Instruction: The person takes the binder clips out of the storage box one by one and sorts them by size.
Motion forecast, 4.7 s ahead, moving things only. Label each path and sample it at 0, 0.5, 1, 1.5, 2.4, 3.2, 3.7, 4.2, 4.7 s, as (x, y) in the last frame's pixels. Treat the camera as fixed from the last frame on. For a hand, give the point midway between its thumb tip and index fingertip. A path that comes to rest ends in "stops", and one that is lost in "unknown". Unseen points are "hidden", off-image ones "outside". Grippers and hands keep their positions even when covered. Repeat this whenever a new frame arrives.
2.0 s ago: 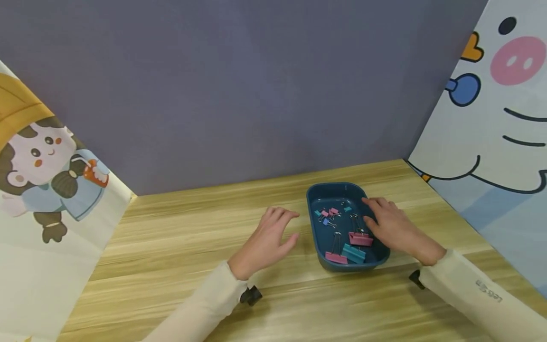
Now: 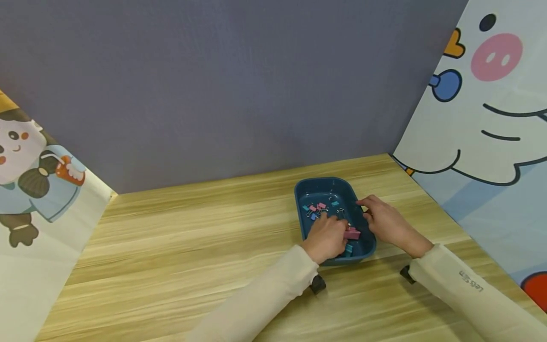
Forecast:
large pink binder clip: (352, 233) (353, 234) (354, 235) (349, 228) (296, 195) (273, 211) stops
left hand: (350, 237) (349, 236) (351, 236) (345, 233) (294, 201) (275, 214) (273, 213) (275, 211) (282, 203)

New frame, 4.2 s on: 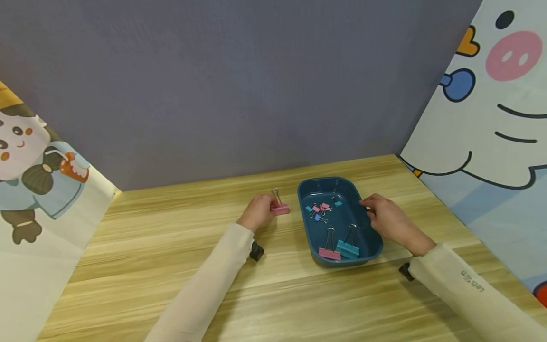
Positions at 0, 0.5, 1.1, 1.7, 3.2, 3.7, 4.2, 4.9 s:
large teal binder clip: (348, 249) (348, 249) (348, 249) (348, 249) (352, 250) (352, 251) (353, 239) (320, 221)
left hand: (280, 212) (288, 204) (308, 202) (328, 217) (349, 250) (351, 251) (353, 241) (320, 225)

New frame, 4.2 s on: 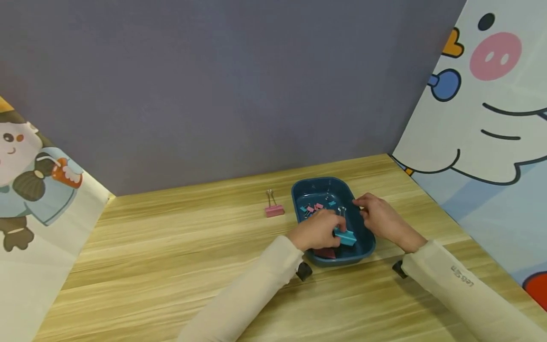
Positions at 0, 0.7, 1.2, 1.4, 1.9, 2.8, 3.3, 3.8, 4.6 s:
large teal binder clip: (345, 237) (313, 220) (273, 214) (261, 213) (254, 215) (258, 214) (255, 214) stops
left hand: (346, 239) (313, 224) (274, 217) (261, 217) (253, 217) (259, 210) (288, 205) (314, 217) (325, 250)

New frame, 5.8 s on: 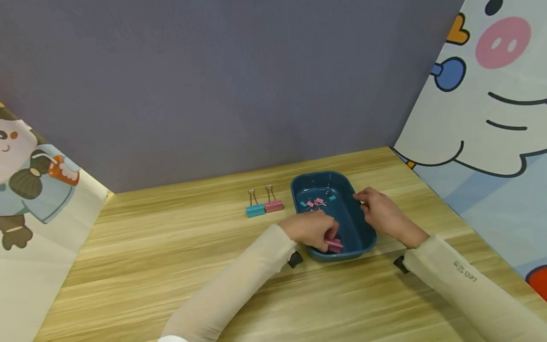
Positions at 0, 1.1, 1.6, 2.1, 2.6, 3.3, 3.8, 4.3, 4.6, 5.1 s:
large pink binder clip: (334, 244) (260, 212) (236, 216) stops
left hand: (330, 246) (259, 217) (239, 223) (237, 219) (240, 212) (288, 194) (328, 193) (339, 182) (335, 190) (325, 201)

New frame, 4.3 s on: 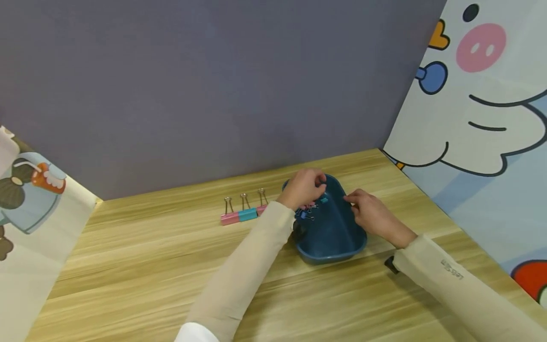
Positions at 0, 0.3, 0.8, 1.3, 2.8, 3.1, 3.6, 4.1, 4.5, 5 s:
small pink binder clip: hidden hidden hidden hidden (287, 195) (266, 207) hidden hidden hidden hidden
left hand: (329, 184) (326, 192) (316, 203) (318, 202) (294, 195) (272, 213) (275, 228) (268, 234) (267, 238) (273, 237)

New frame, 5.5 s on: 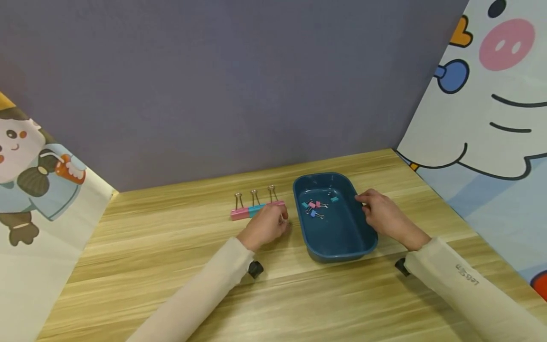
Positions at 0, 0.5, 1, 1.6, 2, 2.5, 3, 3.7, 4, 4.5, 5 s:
small blue binder clip: (313, 214) (313, 214) (313, 214) hidden hidden hidden (320, 200) (284, 208) (282, 214) (278, 223) (274, 232)
left hand: (289, 223) (306, 204) (322, 198) (321, 205) (318, 211) (321, 213) (322, 205) (287, 213) (274, 227) (279, 237) (278, 222)

